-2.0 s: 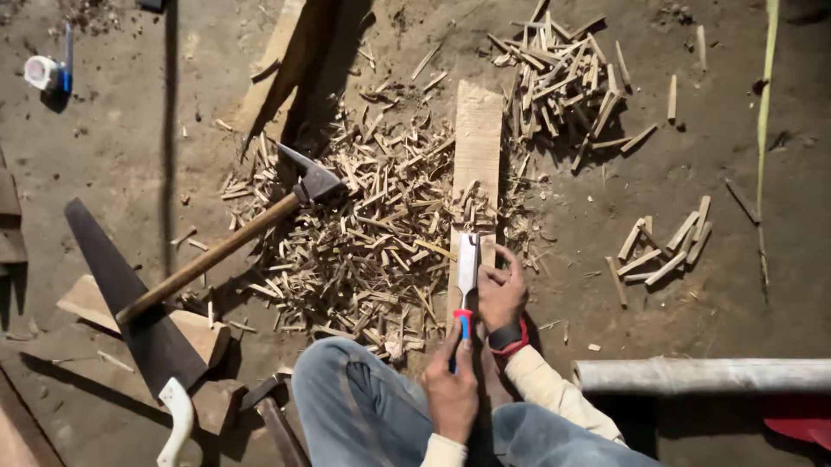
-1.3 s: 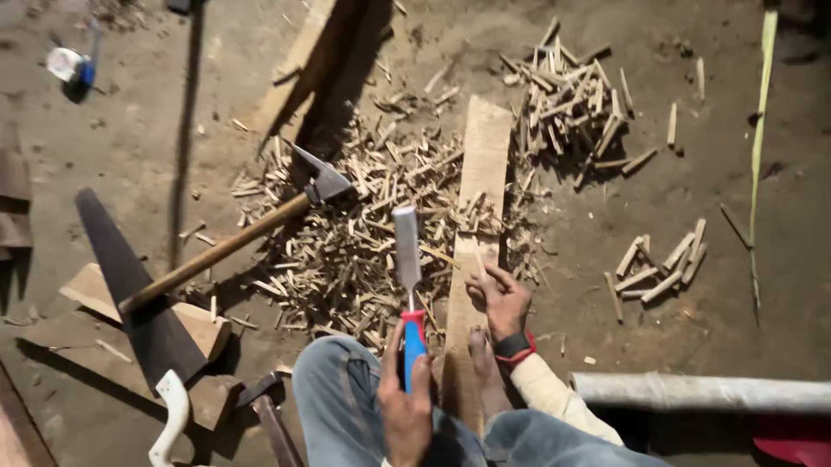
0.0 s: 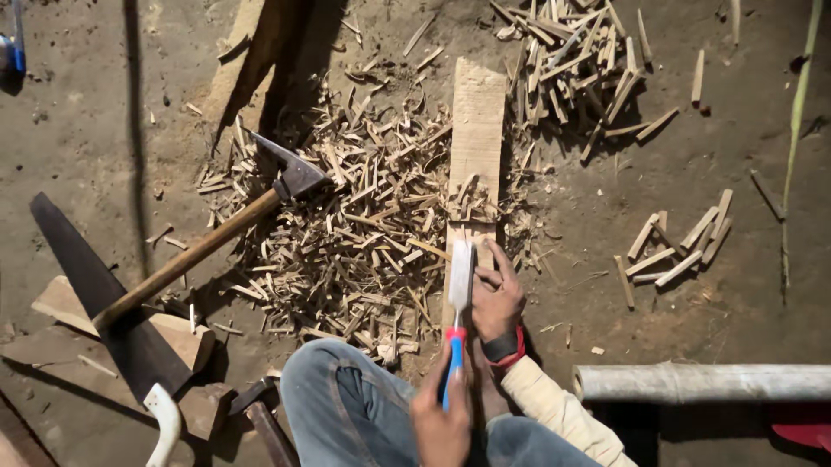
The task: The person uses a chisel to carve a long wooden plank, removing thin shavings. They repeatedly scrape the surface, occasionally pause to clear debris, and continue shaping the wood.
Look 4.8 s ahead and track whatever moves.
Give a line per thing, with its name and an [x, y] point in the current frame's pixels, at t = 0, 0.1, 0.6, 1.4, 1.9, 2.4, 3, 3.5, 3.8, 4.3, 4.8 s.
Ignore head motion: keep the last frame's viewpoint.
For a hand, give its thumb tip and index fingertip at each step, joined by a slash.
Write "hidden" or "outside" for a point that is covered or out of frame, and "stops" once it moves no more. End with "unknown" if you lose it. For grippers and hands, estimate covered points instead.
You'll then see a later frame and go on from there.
chisel with blue and red handle: [457, 324] [457, 316] [455, 317] [456, 320] [455, 318] [425, 335] [446, 337] [443, 340] [446, 342] [445, 342] [463, 330]
small pale wooden peg: [470, 254] [472, 253] [472, 254] [470, 256] [471, 251] [476, 253] [600, 154] [626, 122] stops
small thin wooden peg: [767, 195] [767, 195] [767, 195] [767, 195] [767, 195] [767, 195] [767, 195] [767, 195] [767, 195] [748, 211] [544, 265]
left hand: [454, 377]/[444, 349] [454, 374]/[446, 348] [453, 371]/[450, 345] [452, 372]/[444, 347] [451, 361]/[446, 335] [445, 388]/[417, 354] [468, 373]/[435, 335] [461, 375]/[433, 328] [464, 373]/[426, 325] [464, 375]/[427, 328] [469, 378]/[453, 335]
right hand: [468, 273]/[491, 238] [470, 272]/[492, 235] [466, 273]/[493, 237] [468, 272]/[496, 235] [466, 276]/[496, 239] [486, 267]/[486, 256] [614, 196]/[607, 183] [737, 213]/[761, 204] [731, 187]/[736, 189] [756, 192]/[762, 186] [538, 287]/[547, 260]

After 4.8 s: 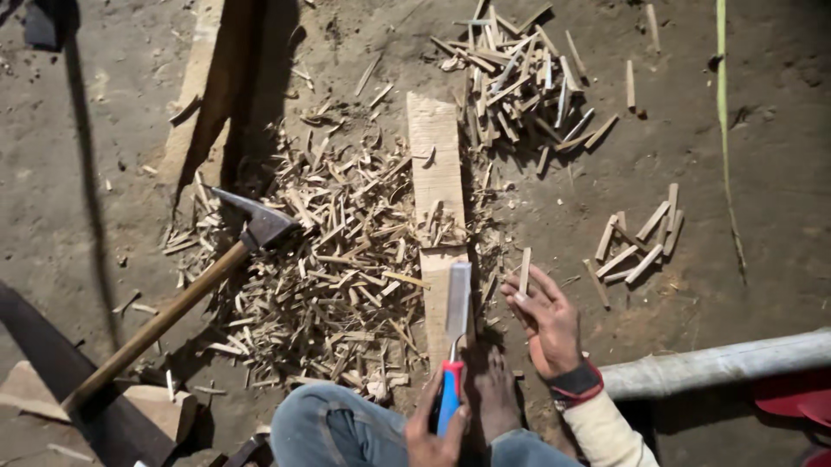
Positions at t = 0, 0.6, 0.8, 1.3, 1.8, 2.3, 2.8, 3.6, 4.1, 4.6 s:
chisel with blue and red handle: [453, 350] [399, 354] [418, 358] [424, 367] [434, 377] [449, 388] stops
small thin wooden peg: [525, 272] [459, 276] [456, 271] [452, 270] stops
left hand: [466, 400]/[444, 357] [416, 403]/[386, 372] [436, 413]/[410, 378] [439, 419]/[414, 384] [449, 439]/[422, 400] [461, 449]/[438, 415] stops
right hand: [522, 296]/[526, 268] [476, 296]/[472, 283] [471, 294]/[470, 276] [462, 293]/[457, 281] [455, 296]/[454, 277] [451, 297]/[452, 275] [451, 297]/[454, 273] [447, 296]/[481, 253] stops

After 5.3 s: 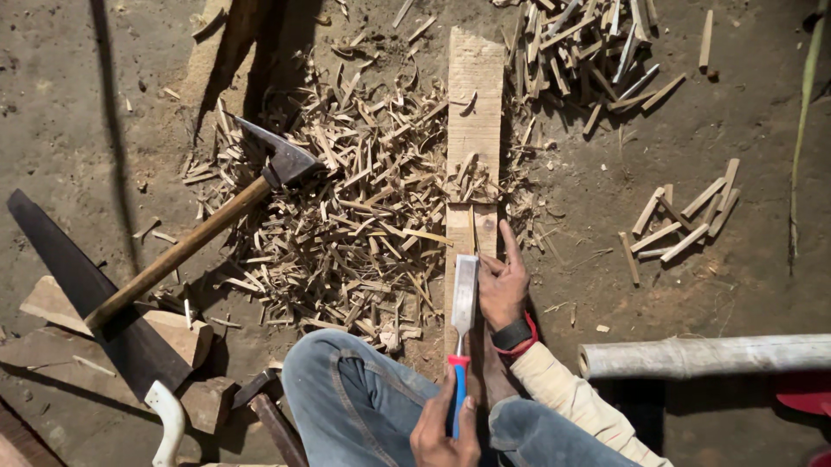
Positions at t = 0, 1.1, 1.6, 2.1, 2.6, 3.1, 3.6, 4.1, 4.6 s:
chisel with blue and red handle: [460, 346] [459, 328] [459, 313] [458, 300] [459, 312] [462, 320] [463, 284] [448, 308] [457, 309]
left hand: [466, 398]/[447, 366] [467, 371]/[449, 337] [465, 366]/[447, 338] [463, 345]/[449, 320] [463, 362]/[446, 333] [467, 351]/[452, 323] [467, 326]/[453, 304] [451, 357]/[433, 326] [458, 368]/[446, 334]
right hand: [469, 256]/[504, 216] [471, 255]/[505, 215] [470, 259]/[502, 219] [472, 262]/[504, 221] [471, 261]/[502, 220] [472, 257]/[505, 214] [474, 261]/[497, 218] [491, 251]/[492, 232] [472, 255]/[473, 235]

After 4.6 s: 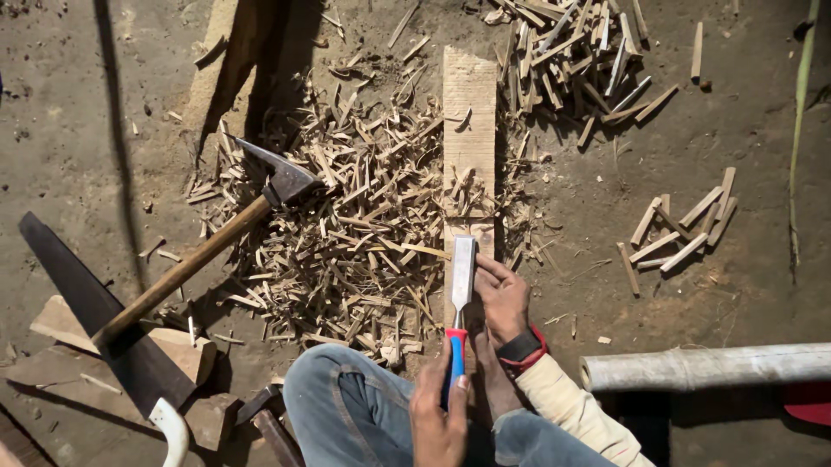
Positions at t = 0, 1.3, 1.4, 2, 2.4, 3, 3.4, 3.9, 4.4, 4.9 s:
chisel with blue and red handle: [457, 322] [461, 316] [460, 331] [454, 327] [444, 308] [454, 343] [458, 333] [460, 316] [457, 311] [443, 342]
left hand: [459, 382]/[447, 347] [462, 365]/[455, 342] [464, 366]/[454, 342] [455, 375]/[444, 350] [443, 367]/[429, 336] [453, 391]/[443, 366] [460, 378]/[451, 355] [462, 363]/[453, 340] [456, 360]/[446, 337] [449, 394]/[432, 370]
right hand: [472, 268]/[473, 248] [462, 271]/[453, 255] [468, 265]/[463, 248] [471, 267]/[477, 242] [477, 264]/[475, 244] [467, 265]/[465, 249] [466, 265]/[464, 251] [463, 264]/[461, 250] [467, 263]/[467, 249] [478, 272]/[478, 259]

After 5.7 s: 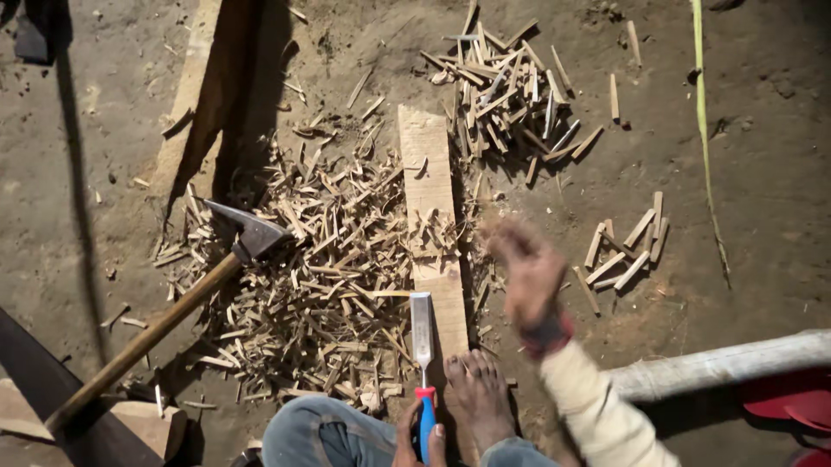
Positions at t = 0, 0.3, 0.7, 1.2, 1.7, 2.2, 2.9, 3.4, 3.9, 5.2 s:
chisel with blue and red handle: [425, 379] [422, 379] [422, 380] [438, 369] [403, 346] [442, 309] [395, 335] [441, 333] [432, 339] [374, 276]
small square-cut wooden stick: [639, 228] [639, 228] [642, 227] [593, 238] [524, 282] [530, 287] [505, 285] [485, 289] [481, 289] [461, 294]
left hand: [438, 418]/[414, 393] [439, 420]/[410, 394] [437, 421]/[410, 397] [453, 420]/[425, 392] [401, 386]/[391, 360] [439, 348]/[430, 320] [402, 365]/[392, 341] [435, 372]/[429, 346] [426, 378]/[423, 352] [383, 307]/[372, 286]
right hand: [499, 235]/[501, 220] [559, 247]/[573, 229] [619, 226]/[648, 217] [585, 253]/[585, 242] [530, 296]/[528, 280] [536, 297]/[535, 281] [511, 305]/[508, 290] [495, 311]/[493, 294] [489, 312]/[488, 294] [474, 321]/[472, 304]

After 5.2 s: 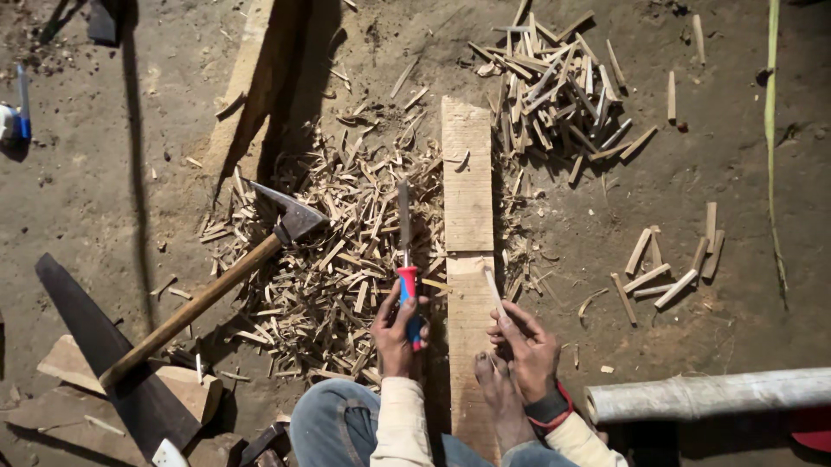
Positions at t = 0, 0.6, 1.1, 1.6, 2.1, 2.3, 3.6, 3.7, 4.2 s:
chisel with blue and red handle: [406, 266] [411, 284] [455, 381] [462, 384] [466, 362] [465, 355] [467, 381] [465, 370] [466, 335]
small square-cut wooden stick: [493, 291] [485, 289] [477, 275] [474, 276] [475, 274] [472, 271] [474, 278] stops
left hand: [414, 297]/[404, 275] [415, 328]/[399, 303] [463, 443]/[442, 403] [463, 441]/[447, 412] [470, 412]/[456, 388] [465, 403]/[453, 378] [464, 416]/[452, 390] [460, 395]/[450, 369] [466, 382]/[455, 360]
right hand: [505, 319]/[504, 301] [496, 313]/[491, 295] [485, 299]/[481, 284] [478, 299]/[472, 286] [476, 296]/[466, 289] stops

